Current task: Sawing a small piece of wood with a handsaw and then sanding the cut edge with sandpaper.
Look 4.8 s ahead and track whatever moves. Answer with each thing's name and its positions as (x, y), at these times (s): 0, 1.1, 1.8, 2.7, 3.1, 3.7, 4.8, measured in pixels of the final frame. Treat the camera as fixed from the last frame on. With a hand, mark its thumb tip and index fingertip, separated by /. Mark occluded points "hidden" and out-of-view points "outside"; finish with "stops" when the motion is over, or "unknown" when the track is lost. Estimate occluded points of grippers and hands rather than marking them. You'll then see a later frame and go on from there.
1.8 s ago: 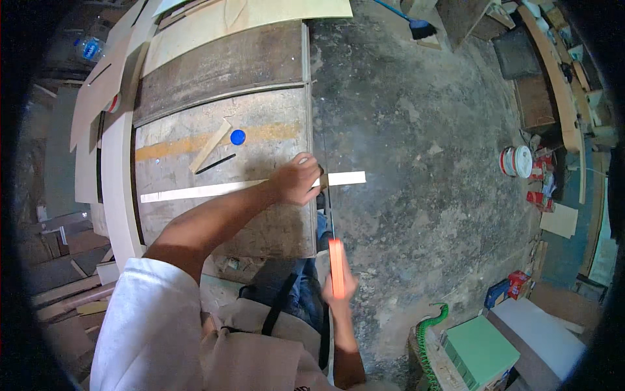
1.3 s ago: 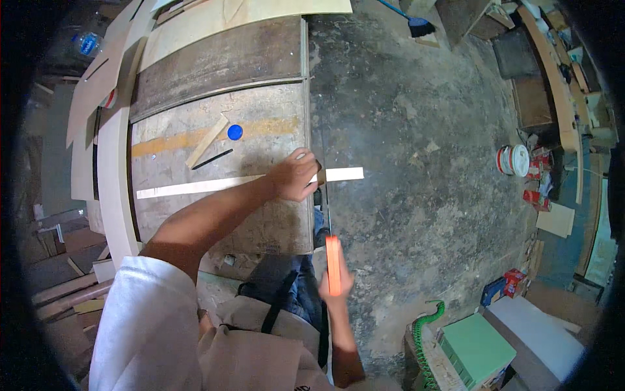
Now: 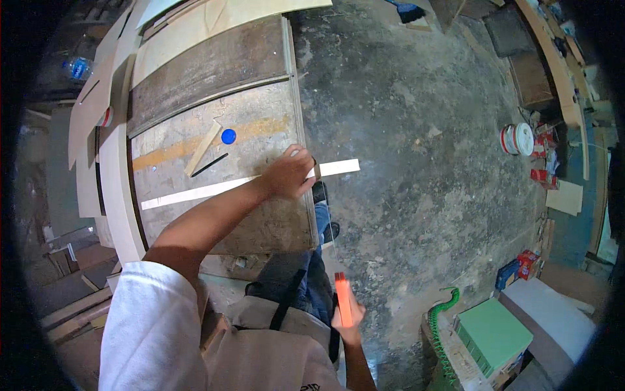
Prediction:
handsaw with orange handle: (335, 254) (380, 170) (357, 204) (337, 241) (344, 289) (330, 186) (336, 190)
right hand: (340, 298)/(344, 278) (365, 254)/(368, 249) (352, 270)/(359, 251) (341, 295)/(348, 273) (346, 340)/(355, 321) (330, 244)/(340, 223) (337, 253)/(349, 230)

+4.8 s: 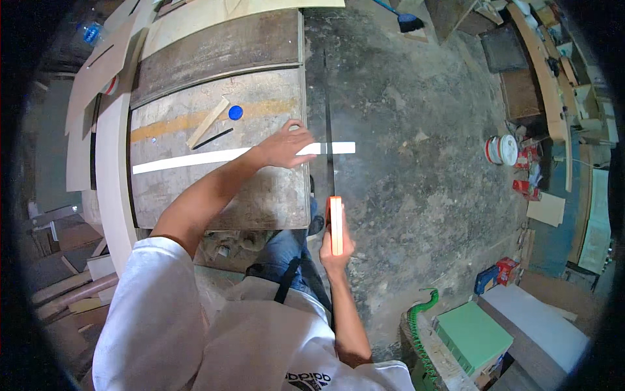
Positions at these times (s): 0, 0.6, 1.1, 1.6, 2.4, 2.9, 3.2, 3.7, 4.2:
handsaw with orange handle: (331, 171) (384, 119) (355, 71) (313, 52) (335, 53) (328, 53) (327, 46) (343, 52) (349, 56)
long thin pale wood strip: (244, 153) (245, 124) (215, 112) (211, 117) (217, 103) (216, 106) stops
left hand: (311, 159)/(313, 146) (313, 83)/(306, 61) (254, 45)/(249, 40) (238, 58)/(233, 52) (238, 54)/(233, 53) stops
right hand: (329, 231)/(342, 209) (382, 210)/(388, 195) (404, 141)/(400, 113) (376, 70)/(360, 56) (394, 65)/(377, 50) (392, 66)/(376, 56) (394, 57)/(377, 48) (406, 63)/(392, 54) (412, 67)/(398, 57)

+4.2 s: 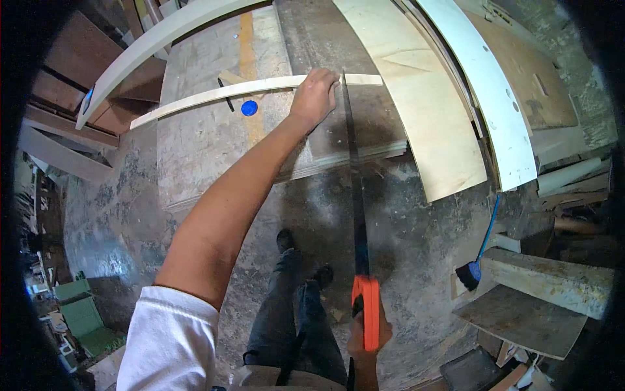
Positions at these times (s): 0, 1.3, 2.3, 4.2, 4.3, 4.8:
handsaw with orange handle: (359, 225) (363, 208) (355, 210) (357, 211) (359, 210) (361, 215)
right hand: (358, 309)/(372, 289) (365, 299)/(368, 288) (358, 295)/(368, 275) (360, 303)/(369, 283) (361, 299)/(370, 280) (362, 303)/(371, 285)

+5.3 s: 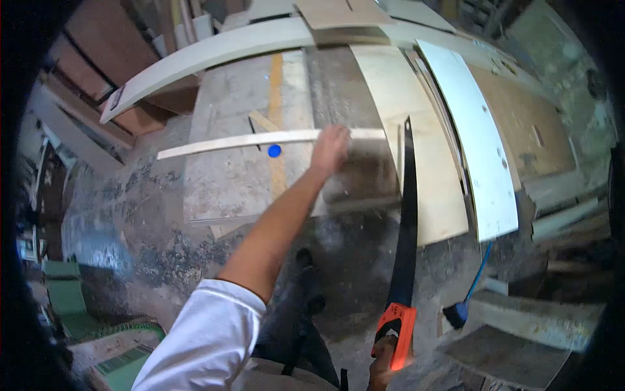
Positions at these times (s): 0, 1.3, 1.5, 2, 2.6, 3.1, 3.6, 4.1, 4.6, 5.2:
handsaw with orange handle: (404, 259) (364, 179) (389, 182) (395, 186) (364, 200) (362, 207) (372, 274) (380, 250) (368, 249) (378, 274)
long thin pale wood strip: (271, 138) (236, 234) (234, 214) (259, 175) (272, 167) stops
left hand: (349, 140)/(353, 132) (337, 192)/(339, 179) (343, 183)/(344, 171) (337, 165)/(339, 158) (344, 164)/(342, 156) stops
right hand: (389, 342)/(388, 344) (437, 233)/(425, 236) (435, 230)/(422, 235) (421, 251)/(420, 253) (373, 258)/(380, 241) (369, 268)/(377, 243) (374, 342)/(385, 324) (384, 323)/(394, 304) (372, 322)/(386, 298) (387, 343)/(396, 325)

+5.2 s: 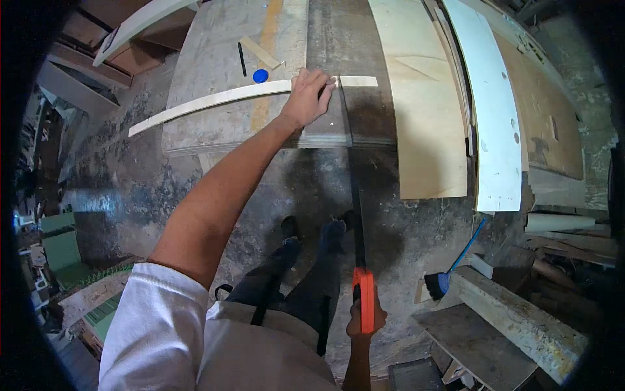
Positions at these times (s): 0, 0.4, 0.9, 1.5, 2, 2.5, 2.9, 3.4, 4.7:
handsaw with orange handle: (357, 220) (354, 218) (349, 199) (347, 218) (345, 187) (344, 203) (345, 205) (344, 191) (346, 194)
long thin pale wood strip: (252, 91) (253, 90) (255, 88) (259, 111) (267, 121) stops
left hand: (332, 88)/(331, 81) (333, 89)/(333, 84) (334, 90)/(332, 85) (334, 119)/(334, 113) (332, 131)/(336, 123) stops
right hand: (358, 302)/(369, 283) (350, 296)/(363, 276) (347, 286)/(357, 268) (336, 292)/(353, 270) (330, 276)/(344, 254) (331, 277)/(349, 255) (336, 278)/(342, 273) (332, 279)/(346, 260) (337, 273)/(354, 245)

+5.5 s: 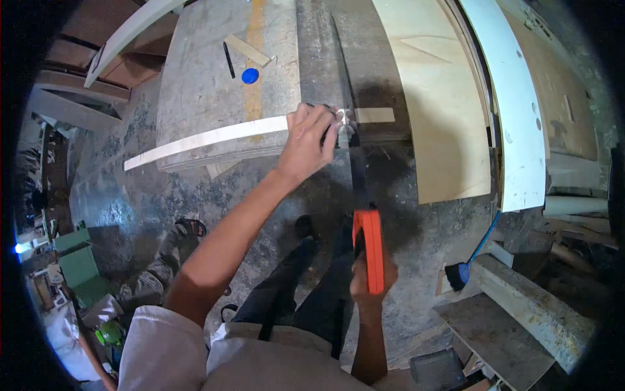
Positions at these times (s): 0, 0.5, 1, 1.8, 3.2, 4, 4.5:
handsaw with orange handle: (357, 166) (358, 171) (361, 166) (360, 154) (362, 170) (367, 190) (366, 166)
long thin pale wood strip: (258, 126) (264, 132) (266, 133) (262, 134) (252, 137) stops
left hand: (333, 128)/(334, 120) (337, 135)/(338, 128) (338, 133)/(339, 125) (336, 135)/(339, 125) (343, 128)/(343, 112) stops
right hand: (352, 268)/(365, 238) (362, 261)/(367, 240) (365, 264)/(382, 231) (370, 251)/(377, 223) (368, 261)/(386, 231) (374, 280)/(384, 252) (369, 266)/(384, 236)

